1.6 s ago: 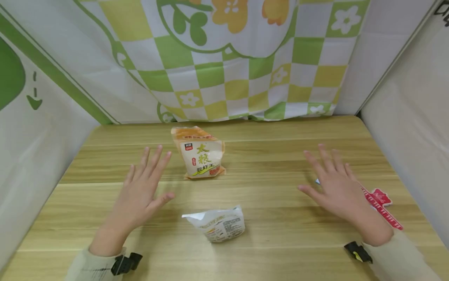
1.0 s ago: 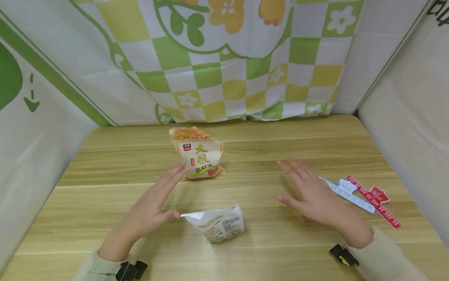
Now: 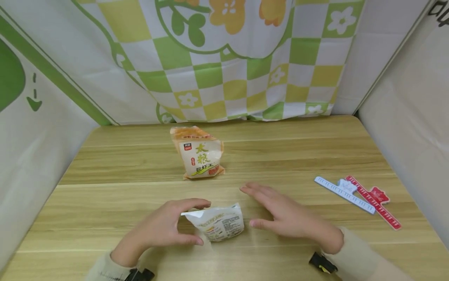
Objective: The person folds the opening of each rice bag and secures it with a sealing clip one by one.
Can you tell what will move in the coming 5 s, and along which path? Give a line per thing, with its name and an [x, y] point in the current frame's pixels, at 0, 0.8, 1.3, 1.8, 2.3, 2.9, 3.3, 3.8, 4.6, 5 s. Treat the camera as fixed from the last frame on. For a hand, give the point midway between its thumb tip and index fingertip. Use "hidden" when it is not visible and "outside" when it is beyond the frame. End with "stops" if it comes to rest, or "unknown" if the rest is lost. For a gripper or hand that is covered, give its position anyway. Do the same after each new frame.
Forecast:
white rice bag: [218, 222] [219, 223] [224, 219] [233, 213] [244, 204] [256, 190] [258, 188] [258, 189] [256, 185] [256, 184]
left hand: [202, 220] [208, 226] [213, 222] [219, 217] [229, 208] [241, 195] [238, 192] [245, 174] [245, 164] [244, 161]
right hand: [238, 202] [226, 222] [232, 218] [240, 216] [249, 207] [259, 194] [262, 185] [268, 176] [268, 173] [269, 171]

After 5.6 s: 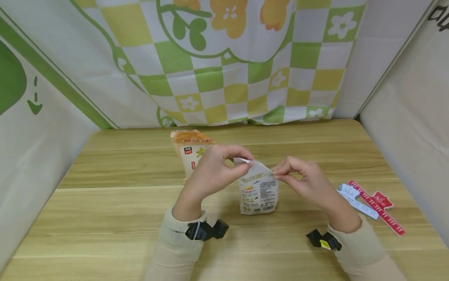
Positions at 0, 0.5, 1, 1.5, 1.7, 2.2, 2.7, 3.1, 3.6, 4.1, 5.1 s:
left hand: [246, 162] [246, 162] [247, 164] [250, 164] [249, 164] [250, 167] [248, 164] [249, 163] [256, 166] [254, 169] [254, 172]
right hand: [270, 176] [269, 174] [265, 174] [261, 171] [259, 172] [257, 173] [259, 168] [259, 174] [261, 174] [264, 180] [277, 177]

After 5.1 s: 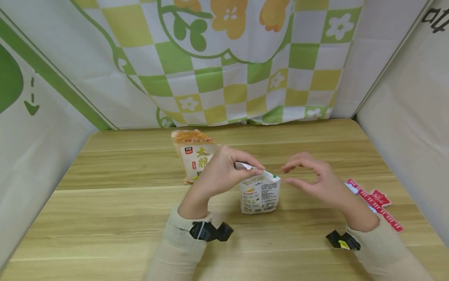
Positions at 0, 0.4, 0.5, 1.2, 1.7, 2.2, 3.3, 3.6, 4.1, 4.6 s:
blue sealing clip: [352, 190] [352, 190] [352, 190] [352, 190] [352, 190] [345, 195] [350, 195] [348, 194] [336, 186] [322, 182]
right hand: [278, 175] [300, 170] [307, 170] [327, 178] [330, 182] [331, 185] [332, 187] [328, 183] [322, 179] [311, 178]

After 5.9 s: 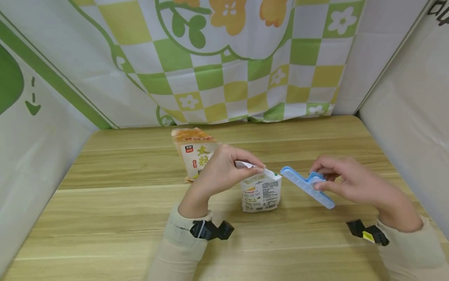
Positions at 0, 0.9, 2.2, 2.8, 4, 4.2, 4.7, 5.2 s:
blue sealing clip: [309, 186] [303, 187] [294, 181] [292, 180] [285, 175] [284, 175] [278, 173] [273, 171]
left hand: [256, 169] [257, 169] [258, 170] [251, 164] [240, 167] stops
right hand: [303, 182] [297, 183] [288, 179] [287, 176] [280, 171] [279, 171] [272, 170] [269, 169]

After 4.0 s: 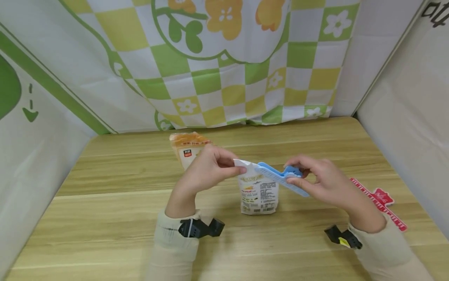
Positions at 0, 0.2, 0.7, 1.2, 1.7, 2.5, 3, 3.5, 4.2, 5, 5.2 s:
blue sealing clip: [284, 178] [282, 178] [276, 176] [272, 174] [264, 171] [260, 168] [259, 168] [260, 169] stops
left hand: [238, 170] [237, 170] [238, 172] [239, 173] [241, 174] [242, 174] [242, 169] [242, 173] [243, 194] [243, 198] [244, 197]
right hand: [278, 174] [278, 174] [271, 173] [267, 172] [261, 170] [258, 165] [267, 179] [270, 182] [269, 195] [265, 199] [265, 198]

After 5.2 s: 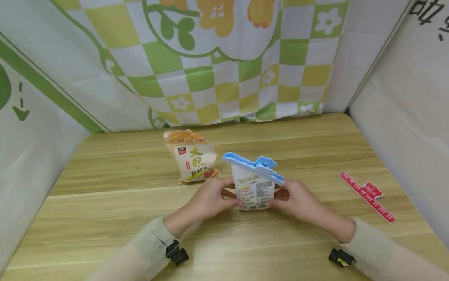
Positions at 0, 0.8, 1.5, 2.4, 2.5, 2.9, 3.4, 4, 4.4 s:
white rice bag: [254, 187] [262, 177] [268, 167] [270, 157] [270, 156] [271, 152] [271, 147] stops
blue sealing clip: [255, 167] [265, 157] [272, 148] [274, 136] [275, 136] [274, 132] [275, 127] stops
left hand: [238, 194] [245, 183] [251, 174] [253, 164] [253, 163] [252, 159] [253, 153] stops
right hand: [259, 194] [265, 185] [271, 176] [273, 166] [273, 165] [273, 162] [273, 156] stops

